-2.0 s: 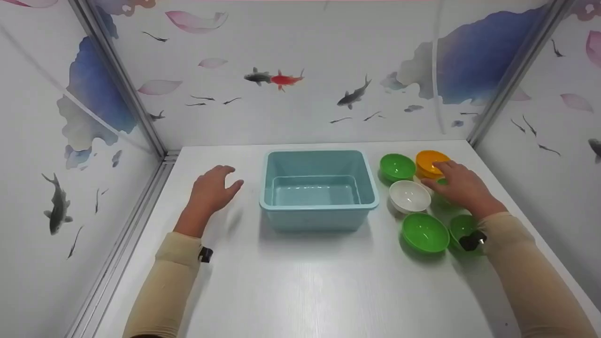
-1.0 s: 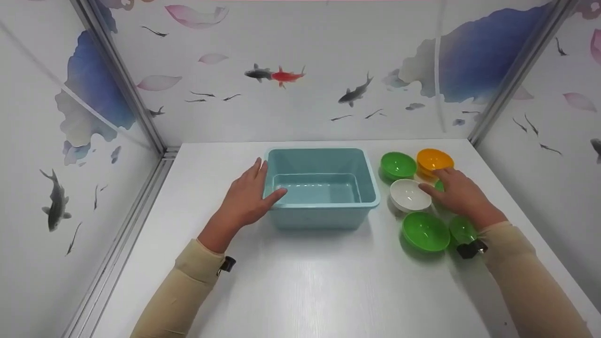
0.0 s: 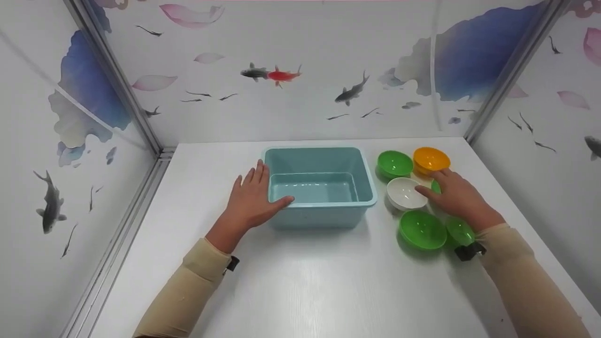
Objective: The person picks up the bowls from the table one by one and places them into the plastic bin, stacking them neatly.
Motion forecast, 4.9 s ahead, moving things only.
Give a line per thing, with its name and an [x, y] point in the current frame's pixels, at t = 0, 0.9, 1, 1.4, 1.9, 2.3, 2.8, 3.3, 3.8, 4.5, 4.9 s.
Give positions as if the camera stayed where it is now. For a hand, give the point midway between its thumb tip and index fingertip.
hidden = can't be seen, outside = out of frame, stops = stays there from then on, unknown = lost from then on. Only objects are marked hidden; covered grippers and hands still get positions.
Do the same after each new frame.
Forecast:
green plastic bowl: [423, 231] [423, 231] [423, 231] [423, 231] [423, 231] [421, 229] [420, 229] [420, 228] [420, 220] [417, 208] [415, 201]
right hand: [422, 181] [418, 204] [419, 208] [422, 220] [422, 226] [420, 229] [420, 229] [419, 228] [418, 221] [416, 208] [413, 200]

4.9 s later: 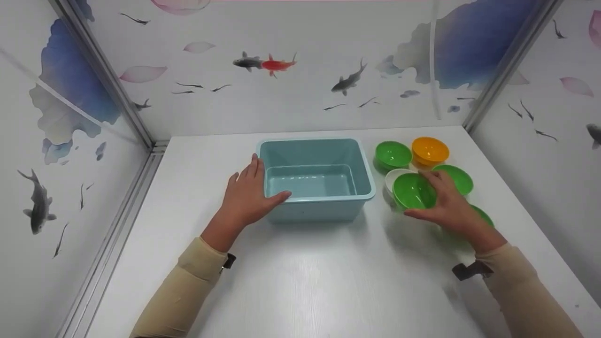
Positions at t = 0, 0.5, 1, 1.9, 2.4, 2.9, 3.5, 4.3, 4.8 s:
green plastic bowl: [414, 192] [408, 184] [401, 176] [387, 162] [378, 156] [366, 151] [347, 142] [325, 137] [316, 132]
right hand: [412, 192] [405, 186] [399, 178] [386, 164] [378, 158] [366, 154] [348, 145] [327, 140] [318, 136]

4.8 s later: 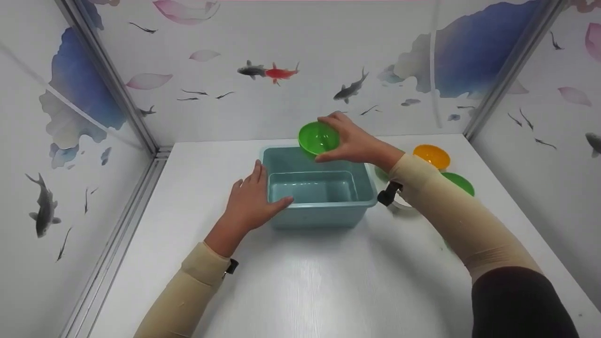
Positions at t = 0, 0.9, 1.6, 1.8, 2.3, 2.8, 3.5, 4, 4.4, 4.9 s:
green plastic bowl: [319, 139] [304, 138] [297, 144] [294, 147] [290, 153] [287, 158] [286, 168] [284, 175] [284, 180] [284, 182]
right hand: [321, 142] [306, 142] [298, 148] [296, 150] [292, 156] [290, 162] [289, 171] [286, 176] [286, 181] [287, 184]

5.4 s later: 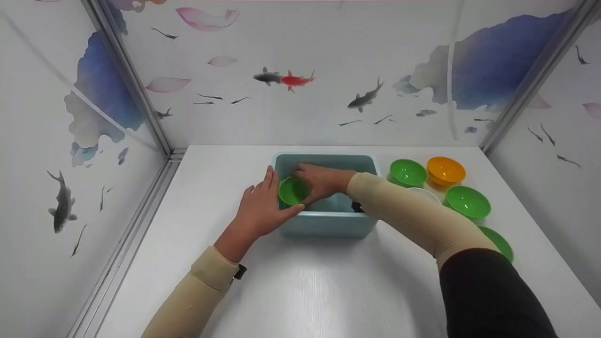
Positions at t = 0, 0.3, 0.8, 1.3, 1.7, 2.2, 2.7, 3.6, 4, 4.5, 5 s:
right hand: [299, 194] [299, 195] [300, 199] [300, 199] [302, 196] [315, 176] [362, 167] [454, 194] [476, 209] [484, 222] [487, 232]

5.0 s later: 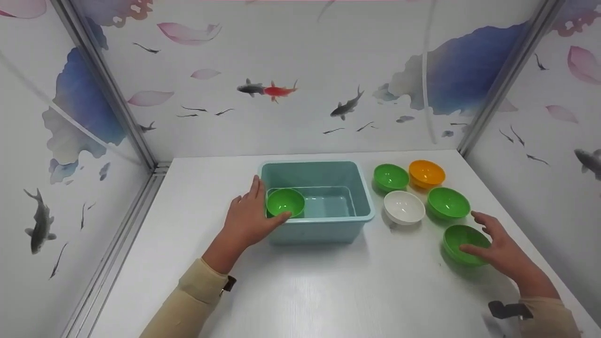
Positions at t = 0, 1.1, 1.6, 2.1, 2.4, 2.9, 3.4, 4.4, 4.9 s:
green plastic bowl: [467, 245] [464, 242] [463, 242] [463, 239] [464, 235] [461, 224] [455, 211] [424, 193] [406, 188]
right hand: [467, 230] [466, 241] [464, 241] [463, 239] [462, 235] [457, 224] [449, 211] [421, 196] [404, 189]

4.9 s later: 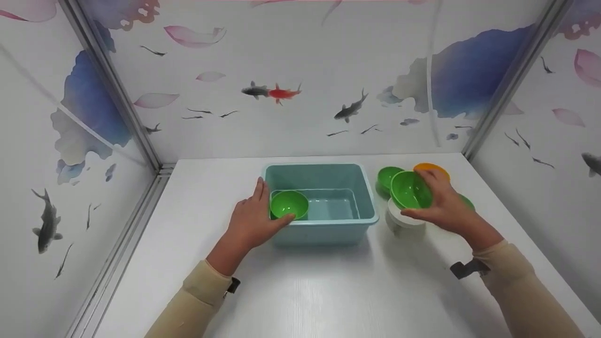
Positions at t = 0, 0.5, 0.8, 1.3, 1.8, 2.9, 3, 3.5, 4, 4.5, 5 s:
green plastic bowl: [412, 191] [400, 185] [391, 182] [382, 178] [374, 174] [345, 169] [343, 168] [329, 163] [318, 158] [305, 163] [298, 165]
right hand: [408, 192] [397, 186] [390, 184] [380, 180] [372, 176] [346, 172] [344, 171] [332, 165] [320, 161] [308, 166] [301, 169]

